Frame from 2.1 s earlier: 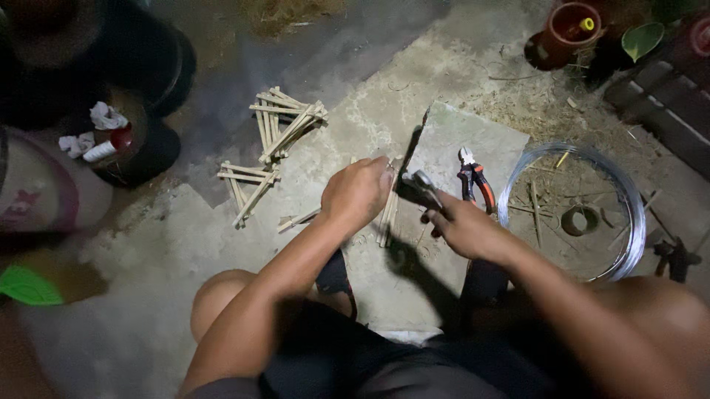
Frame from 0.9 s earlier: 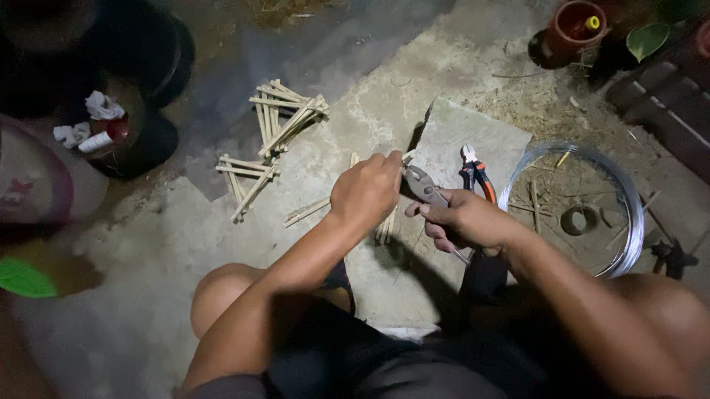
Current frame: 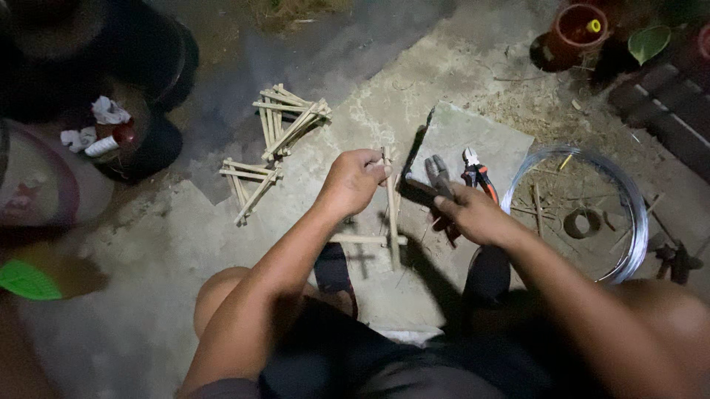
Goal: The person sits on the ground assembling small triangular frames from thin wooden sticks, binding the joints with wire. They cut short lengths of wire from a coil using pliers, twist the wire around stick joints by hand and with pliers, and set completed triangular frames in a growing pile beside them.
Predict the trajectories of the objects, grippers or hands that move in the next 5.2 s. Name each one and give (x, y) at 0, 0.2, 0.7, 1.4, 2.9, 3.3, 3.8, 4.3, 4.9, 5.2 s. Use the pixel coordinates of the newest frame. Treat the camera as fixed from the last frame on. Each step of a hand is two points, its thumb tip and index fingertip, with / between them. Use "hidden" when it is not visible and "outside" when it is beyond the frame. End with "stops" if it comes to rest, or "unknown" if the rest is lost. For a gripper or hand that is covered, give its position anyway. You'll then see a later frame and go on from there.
triangular wooden stick frame: (375, 217) (377, 224) (375, 220) (378, 203) (389, 177) stops
grey metal pliers: (443, 184) (473, 172) (510, 162) (510, 174) stops
orange and black wire cutters: (476, 174) (476, 174) (476, 174) (447, 160) (420, 193) (423, 190) stops
left hand: (388, 170)/(388, 168) (394, 178)/(396, 181) (388, 174)/(389, 179) (387, 160)/(382, 161) (401, 162)/(407, 148) (406, 165)/(410, 147) stops
right hand: (434, 199)/(434, 205) (471, 181)/(481, 172) (459, 179)/(490, 161) (451, 183)/(432, 150) (420, 218)/(411, 211) (418, 217)/(411, 213) (415, 216)/(410, 214) (414, 214)/(407, 208) stops

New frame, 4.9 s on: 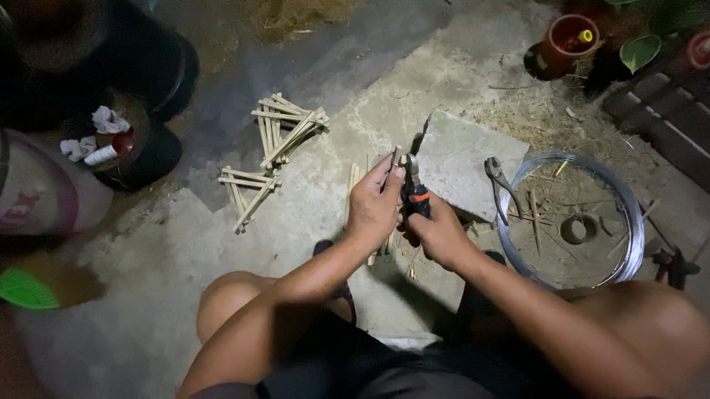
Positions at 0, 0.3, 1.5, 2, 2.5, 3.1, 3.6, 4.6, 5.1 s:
triangular wooden stick frame: (388, 186) (388, 186) (379, 230) (379, 234) (373, 249) (372, 245) (370, 243) (373, 169) (368, 172)
orange and black wire cutters: (415, 195) (418, 195) (432, 191) (436, 188) (430, 192) (440, 192) (439, 193) hidden hidden
left hand: (401, 170)/(404, 153) (405, 171)/(408, 154) (396, 180)/(395, 179) (396, 190)/(391, 195) (394, 198)/(386, 204) (396, 201)/(385, 204) (395, 205)/(391, 196) (350, 125)/(352, 138) (335, 121)/(337, 136)
right hand: (409, 219)/(402, 211) (409, 216)/(406, 212) (420, 215)/(425, 197) (437, 208)/(447, 161) (441, 215)/(445, 168) (446, 217)/(451, 167) (440, 218)/(444, 168) (450, 173)/(424, 145) (445, 179)/(435, 160)

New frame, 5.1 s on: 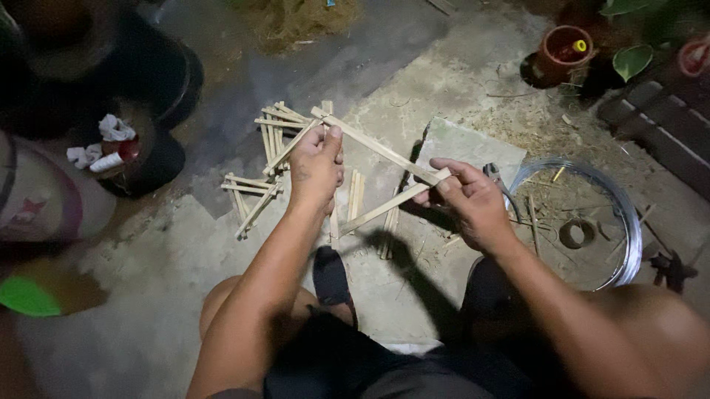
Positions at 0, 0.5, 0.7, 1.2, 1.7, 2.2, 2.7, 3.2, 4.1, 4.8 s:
triangular wooden stick frame: (369, 177) (384, 155) (359, 174) (355, 176) (354, 176) (355, 180) (357, 178) (330, 164) (391, 156) (370, 167)
left hand: (337, 128)/(339, 142) (405, 181)/(398, 165) (424, 175)/(429, 167) (416, 171)/(423, 174) (415, 176)/(420, 191) (421, 184)/(422, 189) (420, 185)/(415, 185) (398, 164)/(395, 175) (447, 172)/(442, 175) (415, 182)/(409, 183)
right hand: (445, 183)/(435, 166) (451, 170)/(448, 158) (437, 181)/(436, 166) (449, 179)/(434, 164) (439, 188)/(429, 170) (437, 187)/(427, 174) (444, 178)/(441, 183) (687, 126)/(687, 122) outside (525, 272)/(530, 276)

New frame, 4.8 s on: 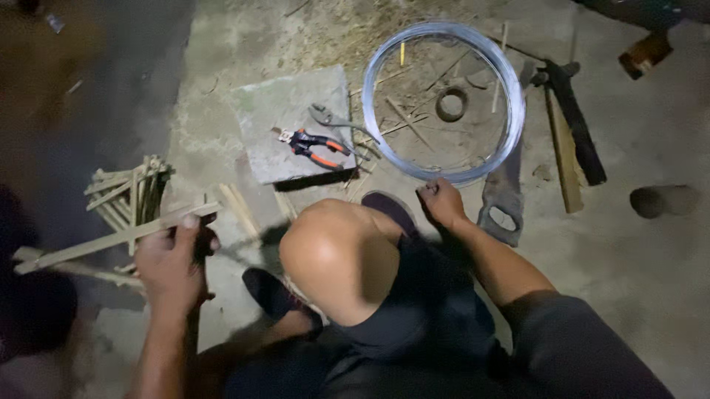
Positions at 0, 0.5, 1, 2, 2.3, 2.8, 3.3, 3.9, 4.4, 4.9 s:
triangular wooden stick frame: (117, 246) (121, 242) (153, 169) (215, 178) (179, 177) (183, 269) (223, 272) (139, 294) (123, 306) (126, 304)
short piece of thin wire: hidden hidden hidden outside outside (192, 98) hidden hidden (171, 231) (182, 227)
left hand: (193, 215)/(200, 213) (205, 213)/(214, 217) (232, 156)/(238, 164) (268, 160)/(277, 159) (243, 154)/(258, 159) (233, 249)/(255, 216) (285, 267)/(301, 263) (188, 253)/(212, 246) (159, 246)/(191, 244) (159, 247)/(188, 241)
right hand: (413, 184)/(423, 183) (403, 190)/(408, 183) (469, 37)/(484, 28) outside outside (192, 142)/(193, 141) (243, 113)/(233, 113) (226, 99)/(235, 116) (183, 236)/(189, 228) (197, 227)/(206, 225)

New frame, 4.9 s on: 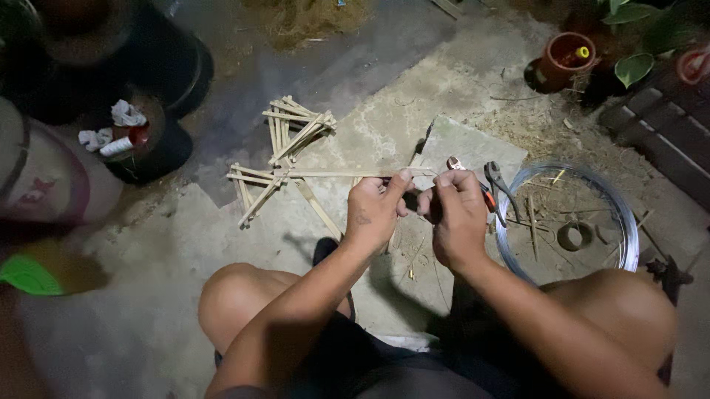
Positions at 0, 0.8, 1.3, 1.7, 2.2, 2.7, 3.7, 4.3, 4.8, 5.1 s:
short piece of thin wire: (427, 173) (423, 176) (417, 191) (414, 187) (412, 185) (414, 188) (416, 198) (409, 189) stops
left hand: (405, 173)/(411, 183) (407, 177)/(408, 187) (400, 176)/(404, 186) (402, 177)/(407, 185) (404, 181)/(408, 188) (404, 182)/(407, 187) (406, 201)/(404, 207) (410, 203)/(395, 197) (405, 202)/(392, 195) (398, 190)/(388, 187)
right hand: (441, 180)/(440, 183) (437, 178)/(430, 187) (443, 182)/(422, 193) (428, 192)/(414, 197) (418, 189)/(403, 200) (414, 190)/(398, 199) (428, 193)/(422, 190) (418, 188)/(420, 189) (418, 194)/(419, 192) (421, 198)/(422, 201)

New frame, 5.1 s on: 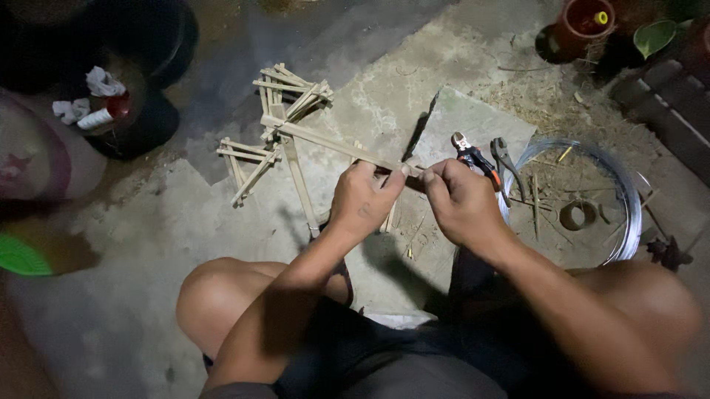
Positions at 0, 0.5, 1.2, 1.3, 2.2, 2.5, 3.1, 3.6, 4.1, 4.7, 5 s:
triangular wooden stick frame: (333, 166) (342, 177) (349, 188) (347, 184) (338, 187) (341, 192) (349, 199) (335, 186) (354, 196) (347, 181) (354, 148)
short piece of thin wire: (417, 168) (408, 176) (414, 203) (414, 213) (401, 163) (401, 157) (404, 154) (403, 151) (406, 159) (415, 136) (431, 92)
left hand: (404, 170)/(393, 166) (404, 161)/(401, 181) (404, 202)/(405, 206) (406, 214)/(404, 207) (396, 159)/(400, 166) (384, 154)/(401, 165) (390, 158)/(399, 149) (392, 154)/(402, 169) (401, 163)/(398, 151) (405, 143)/(403, 133) (420, 108)/(419, 94)
right hand: (428, 178)/(429, 181) (416, 190)/(412, 191) (425, 201)/(418, 201) (421, 203)/(416, 200) (407, 189)/(405, 161) (403, 180)/(405, 155) (409, 158)/(410, 162) (412, 160)/(411, 154) (407, 170)/(415, 164) (419, 144)/(422, 140) (428, 113)/(437, 98)

